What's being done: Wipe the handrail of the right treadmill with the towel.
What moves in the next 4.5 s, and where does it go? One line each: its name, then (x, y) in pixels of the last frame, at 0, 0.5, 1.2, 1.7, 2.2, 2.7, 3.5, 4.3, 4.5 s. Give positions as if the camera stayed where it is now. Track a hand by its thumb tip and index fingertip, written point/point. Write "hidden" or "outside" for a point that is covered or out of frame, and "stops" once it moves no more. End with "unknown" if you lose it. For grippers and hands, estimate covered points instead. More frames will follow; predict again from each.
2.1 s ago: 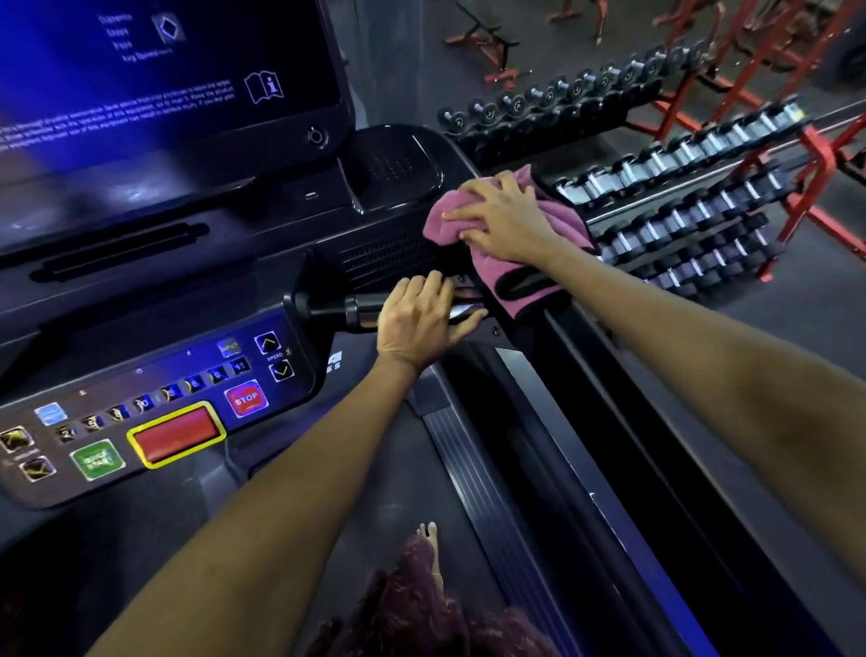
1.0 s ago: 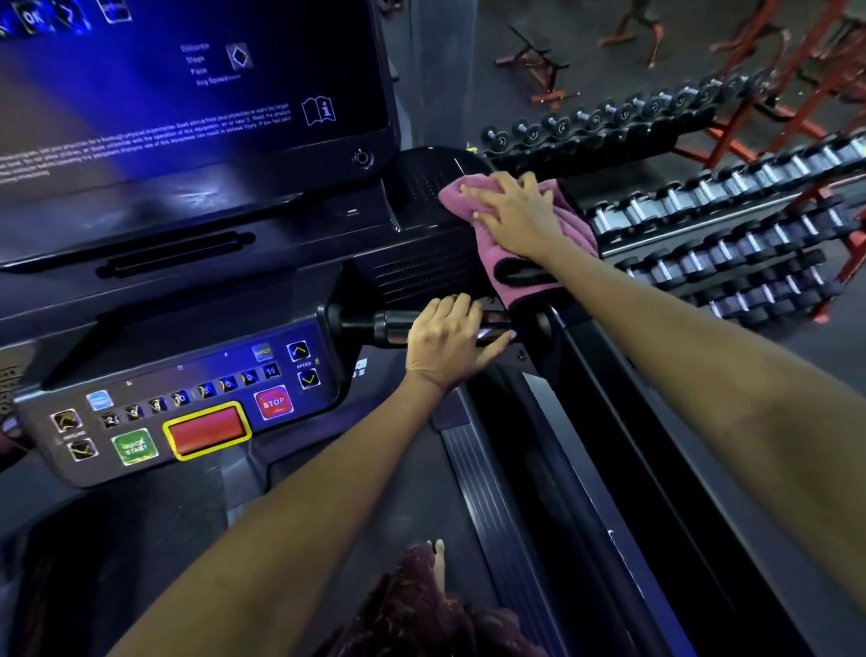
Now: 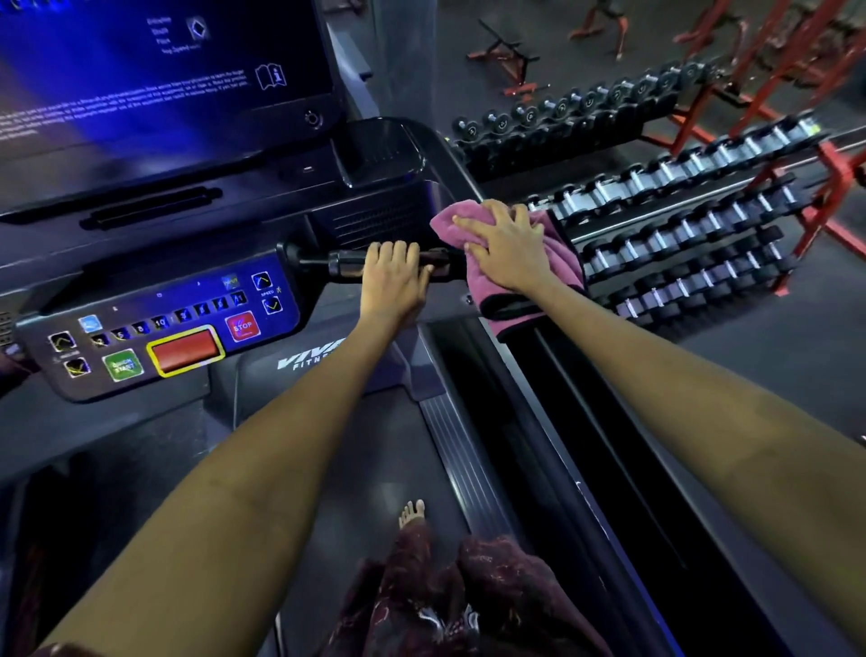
pink towel with black trim: (510, 264) (555, 340) (664, 514) (745, 642) outside outside outside outside outside
left hand: (427, 265)/(406, 266) (420, 287)/(413, 242) (439, 304)/(435, 249) (552, 442)/(611, 385) (615, 487)/(628, 398) (659, 586)/(697, 508) outside outside outside/(793, 631)
right hand: (468, 242)/(457, 217) (510, 313)/(499, 283) (586, 447)/(594, 405) (674, 541)/(698, 494) (746, 598)/(776, 585) outside outside outside outside

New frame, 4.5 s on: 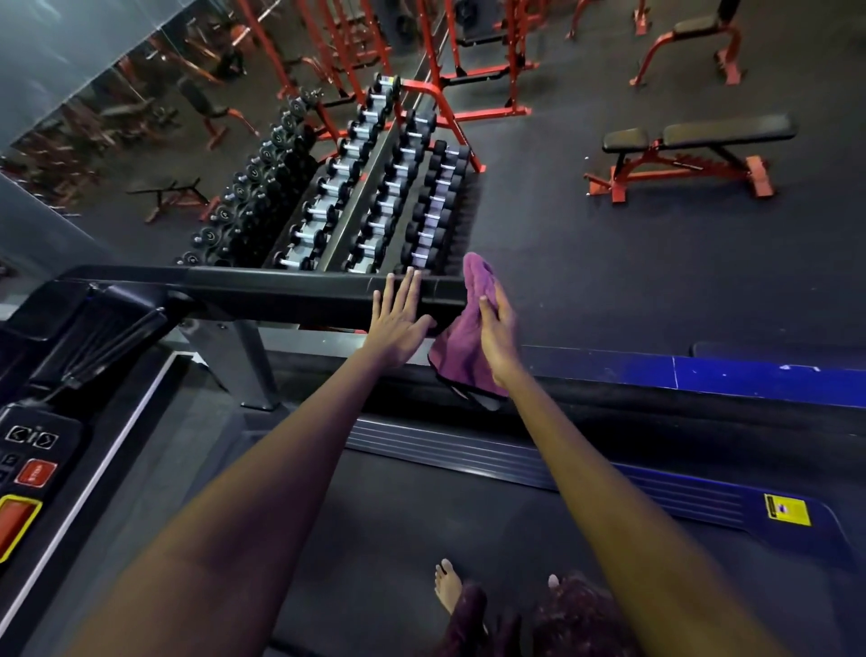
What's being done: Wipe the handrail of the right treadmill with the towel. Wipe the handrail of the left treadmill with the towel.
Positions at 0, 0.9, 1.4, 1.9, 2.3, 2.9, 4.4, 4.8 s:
pink towel with black trim: (468, 335) (428, 343) (557, 316) (852, 552) outside outside hidden hidden
left hand: (429, 317)/(415, 270) (396, 286)/(403, 285) (542, 288)/(532, 273) outside/(852, 479) outside unknown
right hand: (480, 299)/(486, 276) (431, 308)/(439, 298) (579, 268)/(582, 268) outside outside unknown

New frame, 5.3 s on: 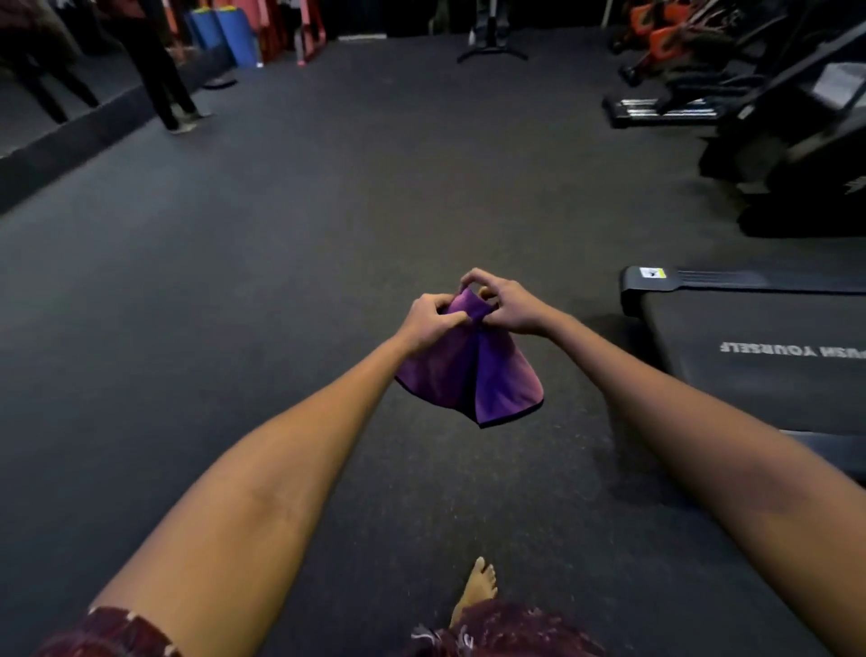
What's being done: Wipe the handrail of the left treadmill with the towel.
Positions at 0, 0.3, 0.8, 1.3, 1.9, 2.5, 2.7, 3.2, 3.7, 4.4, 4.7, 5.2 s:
pink towel with black trim: (472, 363) (527, 282) (614, 201) (723, 149) outside outside outside outside outside outside outside outside
left hand: (468, 316)/(465, 318) (531, 258)/(526, 254) (613, 193)/(599, 193) (755, 117)/(740, 122) outside outside outside outside outside outside outside outside
right hand: (484, 321)/(463, 297) (546, 255)/(536, 243) (642, 190)/(658, 169) (758, 128)/(764, 113) outside outside outside outside outside outside outside outside

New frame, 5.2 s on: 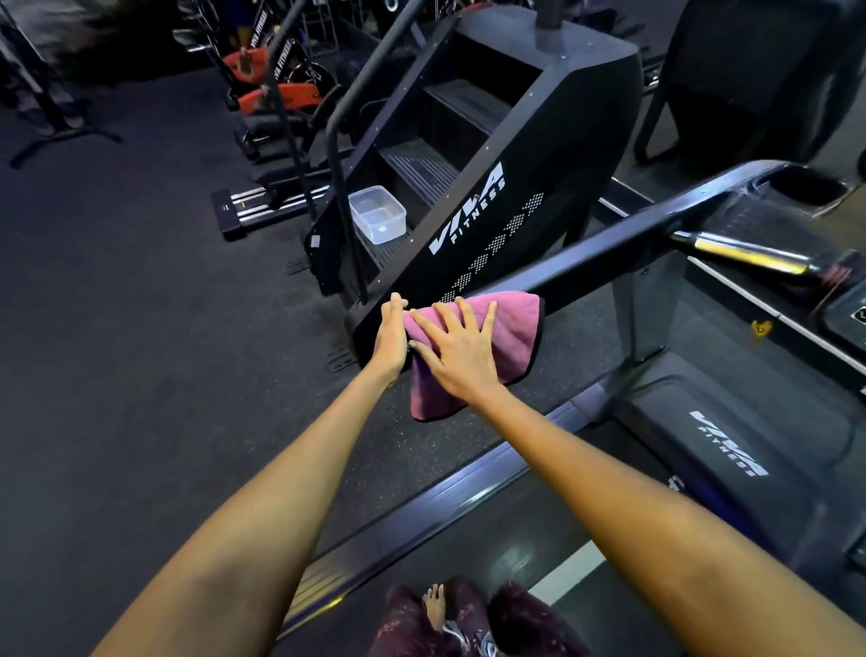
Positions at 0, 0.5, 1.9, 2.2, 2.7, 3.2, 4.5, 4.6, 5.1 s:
pink towel with black trim: (471, 348) (475, 348) (511, 327) (491, 334) (496, 337) (515, 326) (512, 327) (521, 322) (534, 319)
left hand: (393, 295)/(411, 306) (395, 291)/(414, 308) (424, 283)/(419, 314) (418, 282)/(415, 307) (425, 290)/(417, 307) (442, 303)/(425, 324) (456, 308)/(434, 294) (458, 311)/(437, 292) (469, 304)/(443, 282)
right hand: (413, 338)/(416, 313) (410, 321)/(411, 306) (458, 299)/(452, 286) (438, 310)/(434, 292) (445, 306)/(447, 290) (474, 297)/(474, 279) (479, 297)/(482, 278) (489, 290)/(493, 277) (501, 281)/(503, 266)

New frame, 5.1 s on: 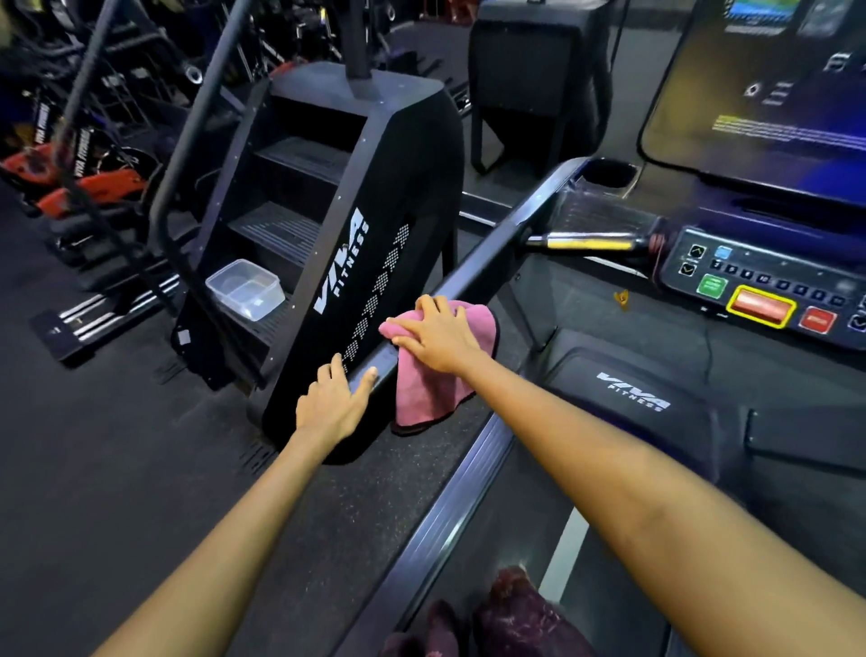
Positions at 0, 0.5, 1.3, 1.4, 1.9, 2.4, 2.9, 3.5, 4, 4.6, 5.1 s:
pink towel with black trim: (440, 359) (461, 337) (452, 343) (467, 326) (461, 331) (501, 289) (515, 273) (514, 268) (516, 269) (517, 270) (524, 265)
left hand: (371, 368)/(337, 352) (402, 338)/(374, 326) (416, 350)/(386, 317) (418, 352)/(392, 317) (415, 344)/(383, 318) (444, 306)/(414, 307) (445, 300)/(416, 296) (485, 275)/(451, 256) (488, 290)/(466, 253) (498, 291)/(471, 254) (497, 289)/(477, 255)
right hand: (395, 334)/(392, 317) (414, 303)/(416, 294) (427, 319)/(436, 301) (440, 295)/(448, 283) (435, 297)/(437, 287) (474, 262)/(473, 259) (493, 243)/(489, 243) (485, 234)/(483, 237) (487, 239)/(484, 237) (507, 240)/(501, 235) (513, 233)/(511, 231)

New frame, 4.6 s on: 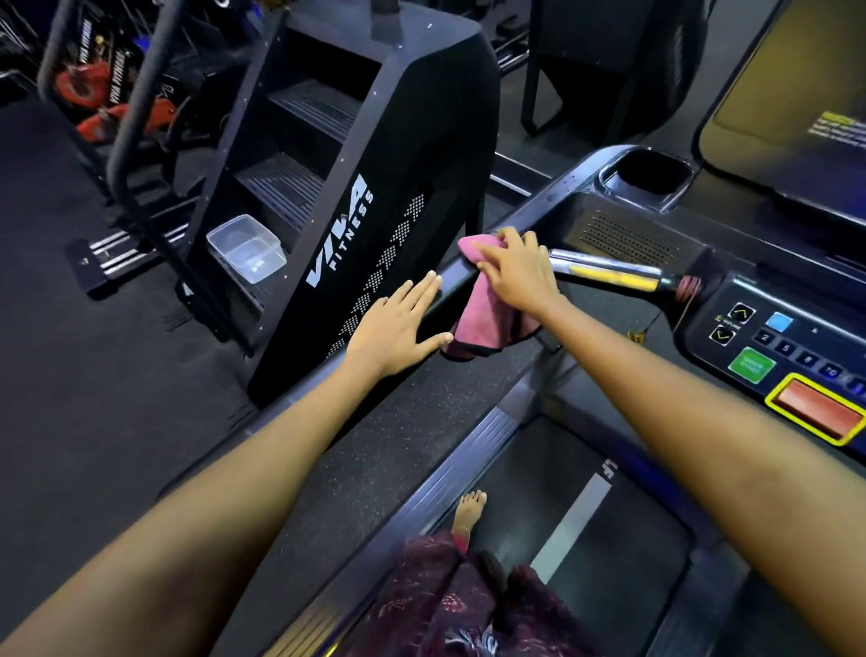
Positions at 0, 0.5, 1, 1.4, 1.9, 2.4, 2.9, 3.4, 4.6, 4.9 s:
pink towel with black trim: (495, 298) (507, 291) (508, 286) (525, 257) (585, 195) (578, 226) (596, 229) (583, 231) (597, 211) (616, 223)
left hand: (453, 334)/(435, 276) (451, 332)/(442, 278) (461, 297)/(448, 271) (496, 272)/(476, 237) (497, 276)/(476, 234) (518, 255)/(497, 220) (544, 248)/(513, 202) (546, 228)/(517, 193) (564, 212)/(536, 179) (563, 211)/(535, 180)
right hand: (486, 260)/(484, 249) (496, 250)/(497, 245) (506, 243)/(492, 244) (522, 204)/(521, 198) (535, 173)/(522, 175) (526, 214)/(519, 201) (561, 202)/(550, 192) (552, 193)/(545, 188) (586, 167)/(581, 163) (592, 180)/(582, 175)

